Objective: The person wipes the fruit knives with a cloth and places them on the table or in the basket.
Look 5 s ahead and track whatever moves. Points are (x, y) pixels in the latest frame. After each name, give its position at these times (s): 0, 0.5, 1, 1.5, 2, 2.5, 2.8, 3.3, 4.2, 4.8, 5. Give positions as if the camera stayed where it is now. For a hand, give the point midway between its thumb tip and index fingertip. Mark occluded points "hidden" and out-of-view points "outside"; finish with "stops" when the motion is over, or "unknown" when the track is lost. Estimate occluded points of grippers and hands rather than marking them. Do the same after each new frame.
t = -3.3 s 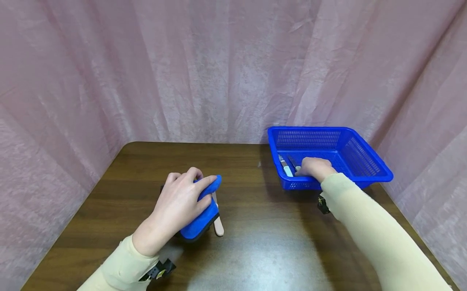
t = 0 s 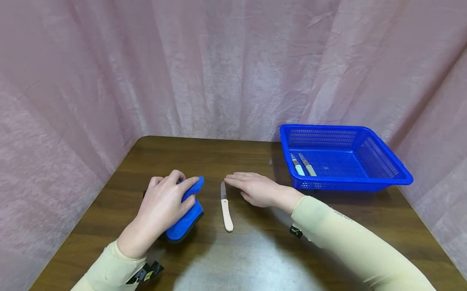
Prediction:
blue cleaning cloth: (186, 213) (187, 213) (188, 213) (187, 213) (187, 213) (188, 212) (188, 212) (188, 211) (193, 210) (198, 206) (201, 204)
pale pink-handled fruit knife: (225, 206) (225, 206) (225, 206) (225, 206) (225, 206) (225, 206) (231, 204) (239, 198) (244, 194) (247, 191) (247, 191)
left hand: (194, 185) (195, 187) (195, 187) (195, 187) (195, 187) (197, 186) (197, 186) (197, 185) (202, 185) (206, 180) (209, 178)
right hand: (232, 185) (226, 188) (227, 191) (226, 193) (226, 199) (230, 207) (231, 208) (236, 207) (252, 198) stops

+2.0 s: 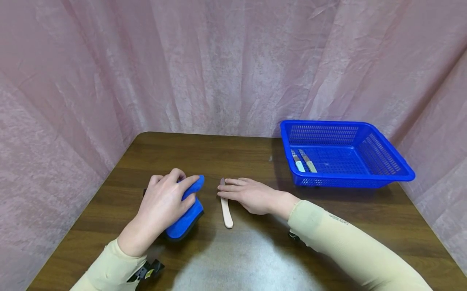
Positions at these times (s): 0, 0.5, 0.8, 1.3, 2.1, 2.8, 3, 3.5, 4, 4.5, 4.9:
blue cleaning cloth: (186, 210) (187, 209) (187, 209) (187, 208) (192, 207) (197, 203) (200, 201) (206, 198) (216, 194) (226, 191) (230, 190)
pale pink-handled fruit knife: (225, 203) (225, 203) (230, 201) (239, 195) (244, 190) (246, 188) (247, 188) (248, 183) (254, 176) (258, 173) (258, 171)
left hand: (194, 184) (196, 183) (196, 182) (196, 182) (201, 182) (206, 176) (208, 175) (214, 172) (226, 168) (236, 165) (239, 164)
right hand: (226, 196) (229, 204) (231, 204) (236, 204) (252, 195) (253, 194) (253, 193) (254, 187) (259, 180) (263, 177) (264, 175)

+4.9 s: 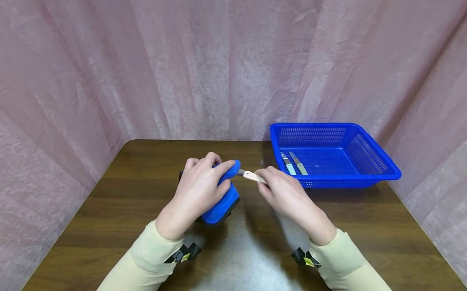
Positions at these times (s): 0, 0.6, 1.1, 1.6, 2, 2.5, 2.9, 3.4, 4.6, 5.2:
blue cleaning cloth: (220, 196) (221, 199) (222, 201) (219, 199) (217, 198) (213, 196) (211, 194) (209, 193) (204, 190) (201, 188)
left hand: (229, 169) (231, 172) (232, 174) (228, 173) (226, 172) (223, 170) (220, 168) (218, 167) (212, 164) (209, 163)

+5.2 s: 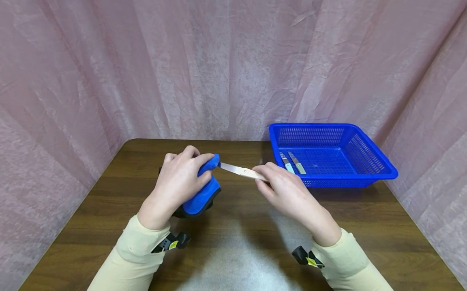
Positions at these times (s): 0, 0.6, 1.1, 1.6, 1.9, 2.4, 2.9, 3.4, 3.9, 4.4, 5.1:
blue cleaning cloth: (201, 187) (203, 187) (213, 193) (223, 202) (222, 201) (217, 197) (212, 194) (209, 192) (207, 191) (205, 190) (205, 188)
left hand: (209, 162) (210, 161) (222, 166) (233, 174) (231, 173) (226, 170) (221, 167) (218, 166) (215, 164) (212, 162) (213, 161)

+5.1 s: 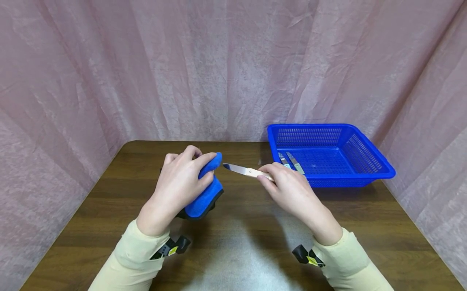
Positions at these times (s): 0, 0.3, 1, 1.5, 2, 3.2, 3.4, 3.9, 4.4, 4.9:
blue cleaning cloth: (204, 188) (205, 189) (206, 189) (205, 189) (208, 191) (221, 204) (220, 203) (216, 199) (213, 197) (212, 196)
left hand: (211, 162) (212, 162) (213, 162) (213, 162) (216, 164) (231, 177) (230, 176) (226, 172) (223, 171) (221, 170)
right hand: (255, 176) (258, 175) (261, 173) (256, 173) (256, 175) (248, 183) stops

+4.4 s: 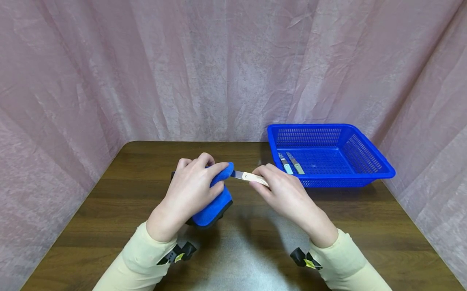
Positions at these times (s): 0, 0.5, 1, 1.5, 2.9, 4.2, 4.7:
blue cleaning cloth: (213, 197) (212, 196) (210, 196) (210, 195) (203, 189) (208, 205) hidden
pale pink-handled fruit knife: (248, 177) (248, 176) (248, 176) (248, 176) (251, 172) (283, 165) hidden
left hand: (223, 171) (221, 170) (219, 169) (219, 169) (210, 163) (219, 179) unknown
right hand: (249, 181) (249, 180) (249, 180) (249, 179) (252, 176) (283, 169) unknown

